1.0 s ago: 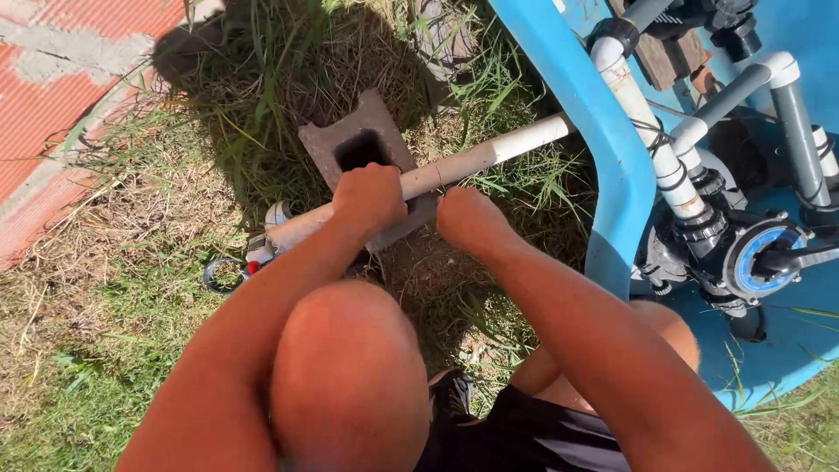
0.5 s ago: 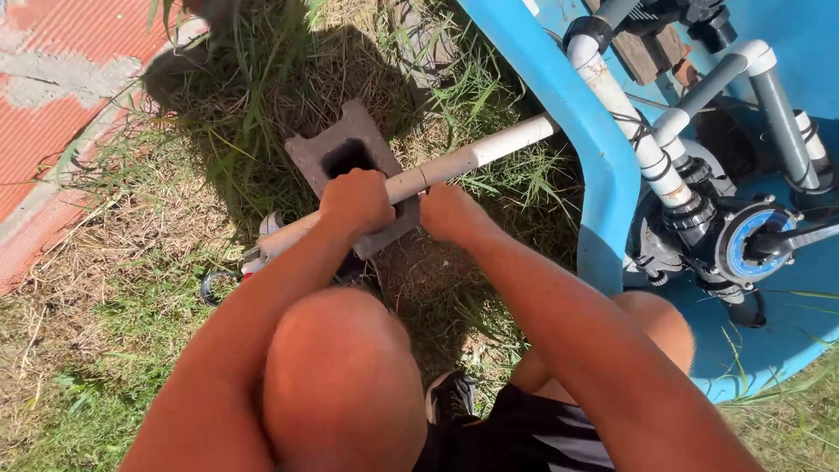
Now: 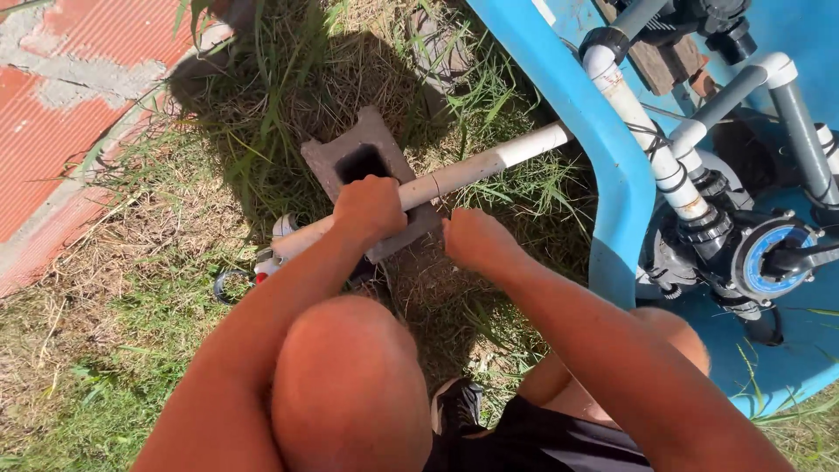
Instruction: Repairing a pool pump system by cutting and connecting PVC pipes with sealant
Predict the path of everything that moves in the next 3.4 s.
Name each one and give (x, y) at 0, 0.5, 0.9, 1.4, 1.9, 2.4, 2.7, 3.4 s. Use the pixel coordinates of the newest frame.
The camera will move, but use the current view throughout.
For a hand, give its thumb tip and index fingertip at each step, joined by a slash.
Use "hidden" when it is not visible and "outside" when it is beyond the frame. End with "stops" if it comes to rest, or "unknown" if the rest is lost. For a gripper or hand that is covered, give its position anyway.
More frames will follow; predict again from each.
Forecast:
short white PVC pipe piece: (349, 219) (352, 213) (353, 220) (362, 214) (364, 182) (129, 356) (124, 408) (124, 408)
white PVC pipe offcut: (502, 156) (502, 155) (501, 167) (486, 162) (471, 163) stops
black-handled serrated knife: (442, 210) (439, 194) (438, 215) (438, 218) (486, 174) (353, 256) (332, 263) (251, 236)
left hand: (402, 222)/(390, 200) (401, 220)/(389, 198) (400, 221)/(389, 199) (401, 221)/(387, 195) (377, 204)/(365, 176) (154, 355)/(122, 350) (181, 337)/(149, 326) (205, 309)/(210, 305)
right hand: (443, 216)/(460, 236) (435, 219)/(451, 225) (438, 222)/(455, 236) (443, 228)/(452, 244) (490, 204)/(489, 218) (352, 274)/(375, 276) (326, 285)/(358, 292) (246, 257)/(269, 264)

